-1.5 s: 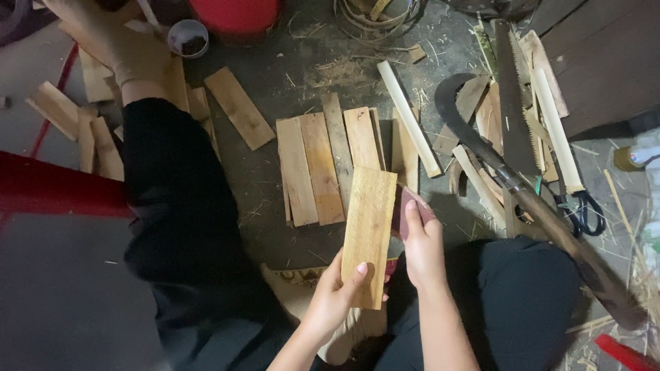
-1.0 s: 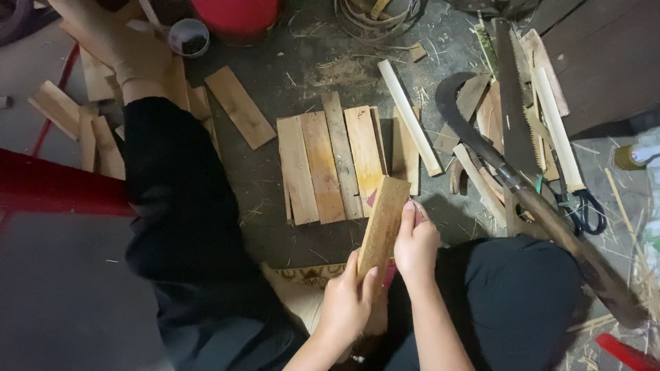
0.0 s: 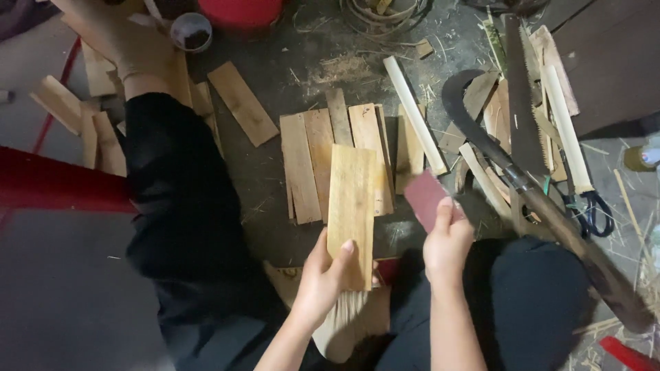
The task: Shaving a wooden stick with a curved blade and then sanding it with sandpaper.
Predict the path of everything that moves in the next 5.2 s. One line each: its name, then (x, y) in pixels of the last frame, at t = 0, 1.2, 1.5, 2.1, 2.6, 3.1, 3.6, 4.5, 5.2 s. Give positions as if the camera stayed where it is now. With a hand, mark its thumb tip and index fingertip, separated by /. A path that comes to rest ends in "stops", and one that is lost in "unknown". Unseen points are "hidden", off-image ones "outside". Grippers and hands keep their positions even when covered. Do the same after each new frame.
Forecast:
yellowish wooden slat: (352, 216) (386, 231) (395, 231) (397, 232) (327, 204) (382, 228) (387, 225) (432, 231) (428, 231)
maroon sandpaper piece: (430, 202) (426, 203) (435, 211) (440, 212) (430, 199) (416, 215) (423, 212) (429, 201) (426, 189)
left hand: (348, 245)/(349, 230) (380, 264)/(379, 250) (389, 271)/(384, 260) (388, 272)/(384, 255) (332, 234)/(327, 219) (377, 260)/(376, 244) (383, 264)/(376, 256) (409, 272)/(406, 241) (389, 270)/(398, 234)
right hand: (445, 203)/(434, 203) (439, 204)/(429, 196) (425, 203)/(423, 198) (429, 203)/(426, 204) (443, 197)/(440, 202) (419, 203)/(401, 203) (415, 205)/(405, 214) (461, 200)/(443, 186) (455, 205)/(439, 190)

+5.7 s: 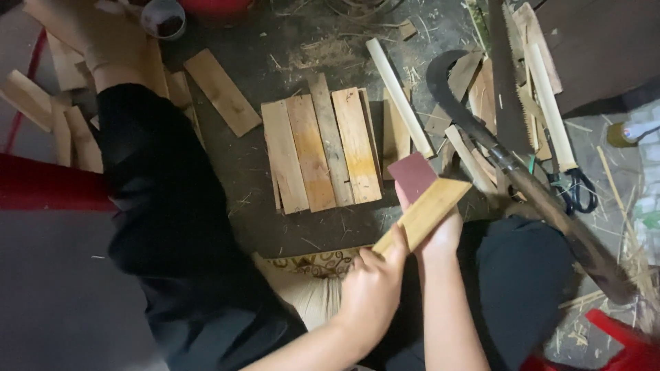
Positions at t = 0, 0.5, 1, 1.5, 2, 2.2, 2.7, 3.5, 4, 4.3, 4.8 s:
yellowish wooden slat: (418, 222) (417, 212) (401, 189) (414, 211) (423, 212) (405, 196) (429, 225) (373, 178) (378, 219) (323, 205) (342, 216)
maroon sandpaper piece: (415, 178) (409, 171) (412, 181) (419, 171) (418, 169) (411, 170) (425, 173) (427, 178) (419, 171) (438, 185) (397, 188)
left hand: (376, 257)/(391, 217) (374, 251)/(381, 209) (370, 238)/(375, 199) (378, 253)/(384, 215) (383, 257)/(388, 216) (375, 247)/(380, 208) (390, 269)/(395, 229) (360, 229)/(355, 218) (355, 255)/(359, 232) (321, 235)/(322, 215) (325, 239)/(342, 221)
right hand: (437, 186)/(427, 172) (436, 179)/(420, 166) (449, 182)/(416, 164) (453, 186)/(424, 168) (452, 186)/(431, 161) (457, 186)/(422, 164) (456, 186)/(427, 165) (465, 182)/(432, 153) (441, 187)/(431, 164) (468, 186)/(442, 172) (433, 183)/(401, 154)

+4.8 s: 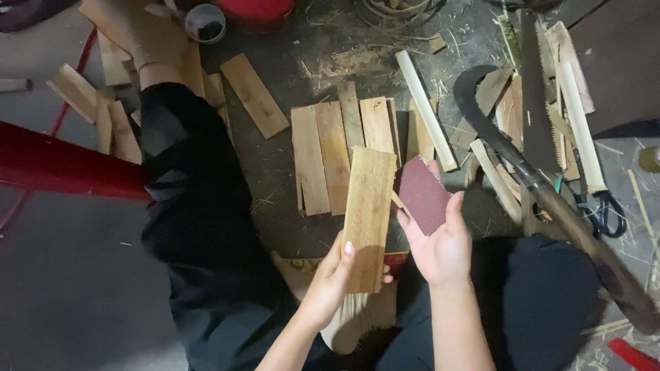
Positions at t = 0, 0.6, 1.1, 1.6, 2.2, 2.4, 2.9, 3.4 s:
yellowish wooden slat: (367, 220) (378, 233) (386, 229) (400, 221) (404, 219) (405, 218) (400, 218) (356, 189)
maroon sandpaper piece: (424, 196) (420, 198) (419, 203) (413, 204) (396, 183) (403, 183) (441, 199) (422, 201)
left hand: (351, 240)/(366, 225) (361, 250)/(377, 234) (372, 259)/(381, 235) (390, 260)/(387, 227) (405, 257)/(393, 220) (409, 259)/(396, 220) (392, 254)/(384, 215) (330, 194)/(358, 202)
right hand: (461, 192)/(429, 163) (454, 192)/(421, 161) (445, 195)/(408, 176) (440, 203)/(411, 190) (442, 203)/(417, 191) (445, 202)/(421, 179) (468, 203)/(441, 184) (448, 191)/(419, 179)

